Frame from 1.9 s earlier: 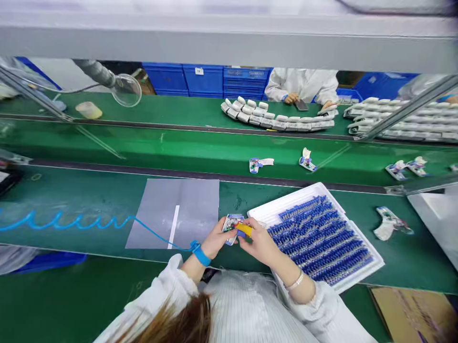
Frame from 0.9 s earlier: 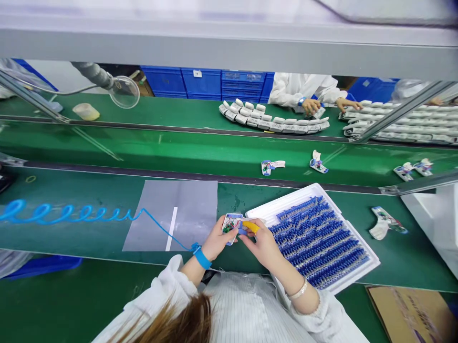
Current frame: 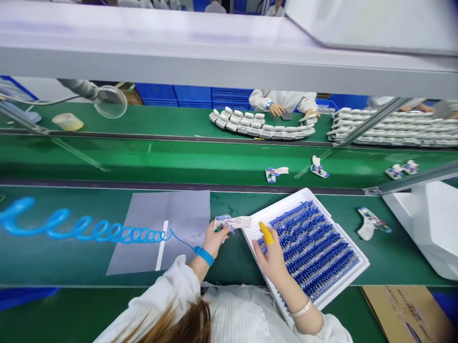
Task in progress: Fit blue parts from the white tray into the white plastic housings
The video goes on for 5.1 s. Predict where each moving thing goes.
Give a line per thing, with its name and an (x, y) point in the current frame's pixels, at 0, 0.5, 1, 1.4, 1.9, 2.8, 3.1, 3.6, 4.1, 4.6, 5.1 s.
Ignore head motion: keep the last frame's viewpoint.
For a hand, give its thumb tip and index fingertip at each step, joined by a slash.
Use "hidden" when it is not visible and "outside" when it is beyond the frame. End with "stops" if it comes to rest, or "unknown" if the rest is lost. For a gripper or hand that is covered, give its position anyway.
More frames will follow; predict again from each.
white plastic housing with circuit board: (230, 223) (447, 273) stops
white plastic housing with circuit board: (370, 223) (370, 223) (337, 220) (331, 342) outside outside outside outside outside outside outside
left hand: (231, 225)/(224, 222) (222, 186)/(212, 182) unknown
right hand: (254, 242)/(256, 229) (364, 251)/(368, 251) (352, 238)/(343, 225) (344, 286)/(327, 269) (312, 338)/(294, 329) outside outside outside outside outside outside

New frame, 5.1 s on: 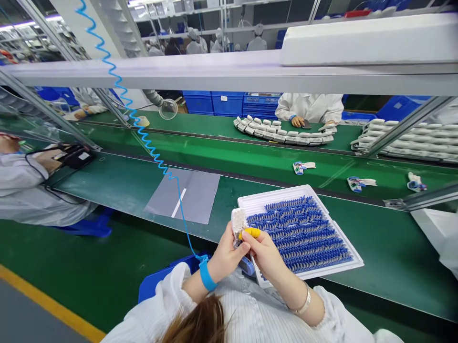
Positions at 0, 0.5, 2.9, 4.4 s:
white plastic housing with circuit board: (239, 234) (241, 238) (399, 237) (384, 341)
left hand: (248, 242)/(244, 223) (246, 244)/(247, 226) (388, 211)/(378, 219) (352, 274)/(380, 297)
right hand: (242, 234)/(240, 243) (240, 238)/(238, 245) (397, 216)/(390, 217) (396, 302)/(377, 289)

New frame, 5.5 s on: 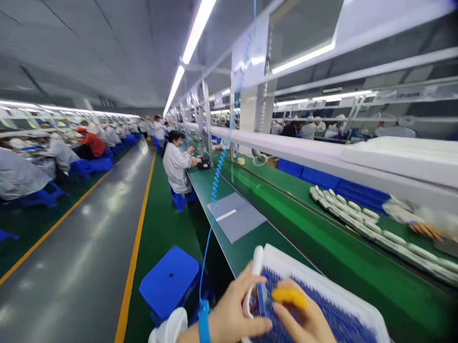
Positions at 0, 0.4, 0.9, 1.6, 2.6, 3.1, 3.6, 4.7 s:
white plastic housing with circuit board: (255, 288) (257, 295) (244, 292) (217, 281) (251, 251) (242, 232) (240, 233) (246, 230)
left hand: (270, 333)/(266, 281) outside/(269, 294) (253, 332)/(255, 289) (218, 319)/(229, 281) (244, 266)/(257, 255) (233, 242)/(248, 236) (240, 224)/(244, 230) (247, 228)/(253, 226)
right hand: (273, 303)/(269, 300) (266, 312)/(267, 314) (253, 305)/(253, 306) (221, 293)/(221, 295) (250, 252)/(251, 257) (238, 228)/(239, 234) (289, 267)/(293, 271) (246, 237)/(254, 237)

